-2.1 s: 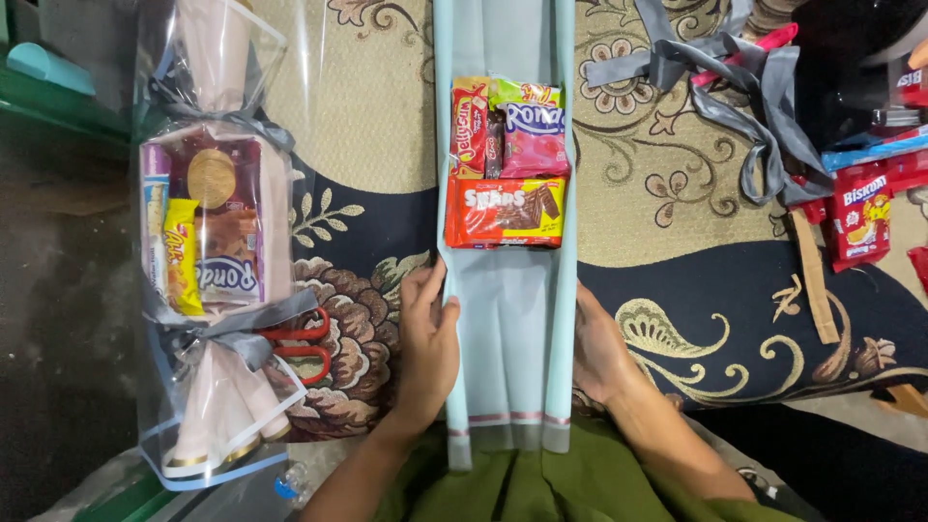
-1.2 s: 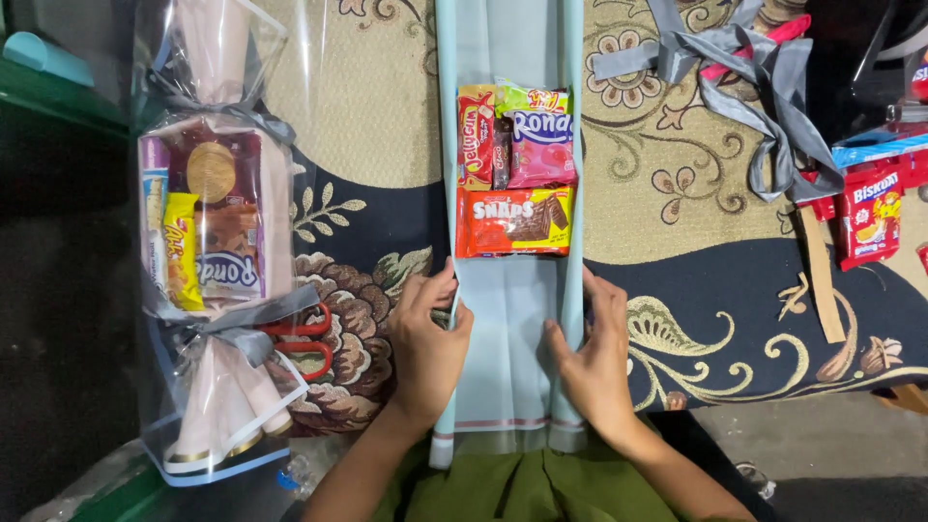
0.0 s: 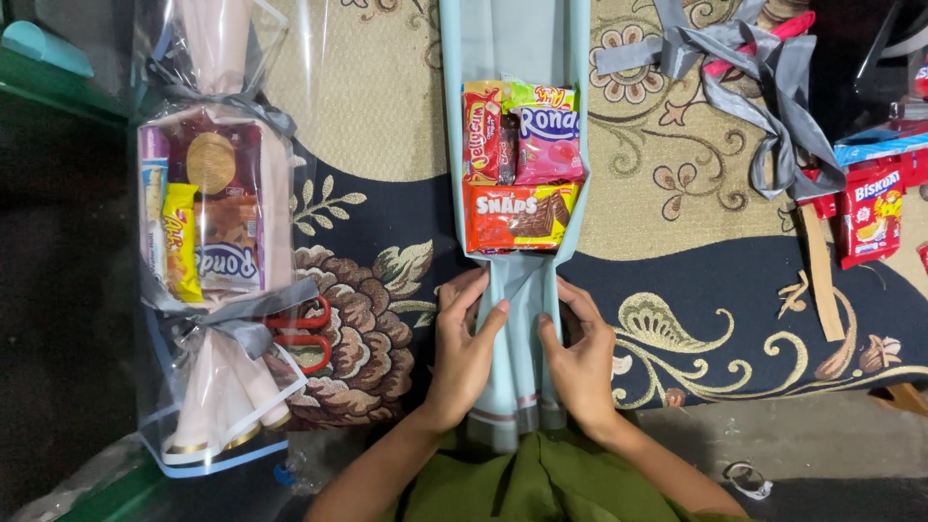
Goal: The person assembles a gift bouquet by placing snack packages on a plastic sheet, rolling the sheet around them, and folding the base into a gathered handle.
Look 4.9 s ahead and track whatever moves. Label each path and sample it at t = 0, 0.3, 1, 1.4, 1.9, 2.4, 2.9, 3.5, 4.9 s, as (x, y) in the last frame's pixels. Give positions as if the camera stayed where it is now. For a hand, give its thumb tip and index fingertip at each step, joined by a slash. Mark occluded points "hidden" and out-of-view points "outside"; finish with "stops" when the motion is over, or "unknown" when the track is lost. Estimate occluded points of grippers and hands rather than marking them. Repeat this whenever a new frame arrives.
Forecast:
light blue wrapping sheet with snack packets: (519, 203) (518, 199) (513, 200) (505, 199) (506, 195) (507, 197) (511, 196) (516, 198) (533, 183)
left hand: (506, 303)/(494, 273) (506, 294)/(484, 261) (500, 271)/(506, 269) (500, 277)/(485, 253) (477, 280)/(483, 264) (486, 279)/(494, 258) (493, 278)/(498, 254) (499, 278)/(482, 242) (516, 265)/(538, 262)
right hand: (542, 317)/(545, 283) (536, 307)/(540, 275) (560, 283)/(541, 283) (549, 280)/(540, 273) (547, 277)/(532, 278) (552, 283)/(543, 278) (530, 268)/(529, 280) (547, 288)/(541, 281) (511, 255)/(527, 260)

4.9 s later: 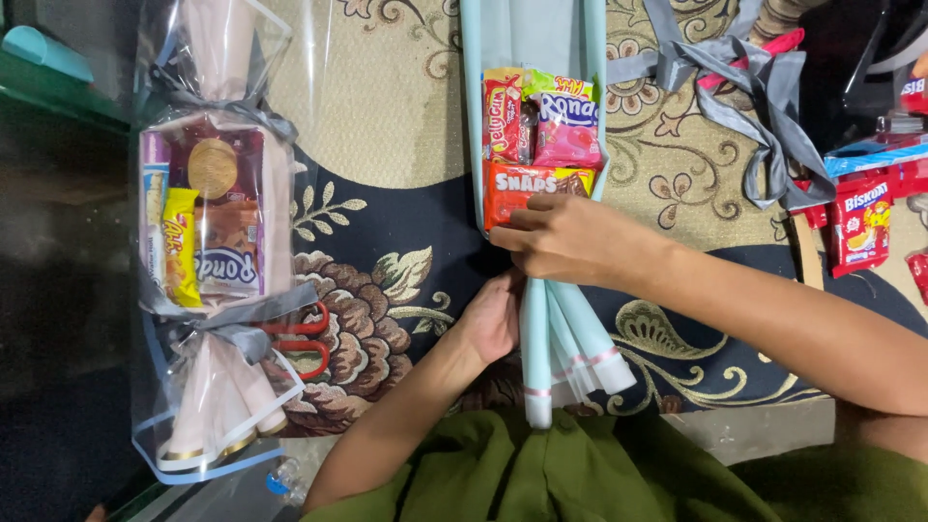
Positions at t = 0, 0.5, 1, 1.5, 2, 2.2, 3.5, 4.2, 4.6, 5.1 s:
light blue wrapping sheet with snack packets: (541, 183) (534, 180) (538, 179) (540, 173) (542, 171) (543, 172) (566, 153) (557, 161) (562, 153) (562, 162)
left hand: (522, 264)/(543, 262) (533, 251)/(554, 253) (536, 252)/(558, 256) (538, 247)/(558, 251) (542, 253)/(558, 252) (541, 253)/(556, 252) (545, 249)/(560, 246) (508, 272)/(520, 269) (549, 249)/(562, 246) (553, 243)/(567, 239)
right hand: (522, 250)/(538, 255) (631, 235)/(605, 184) outside/(910, 76) outside (888, 152)/(876, 159) (890, 150)/(878, 154) (536, 230)/(528, 242) (529, 220)/(527, 234) (534, 220)/(528, 217) (598, 221)/(578, 226)

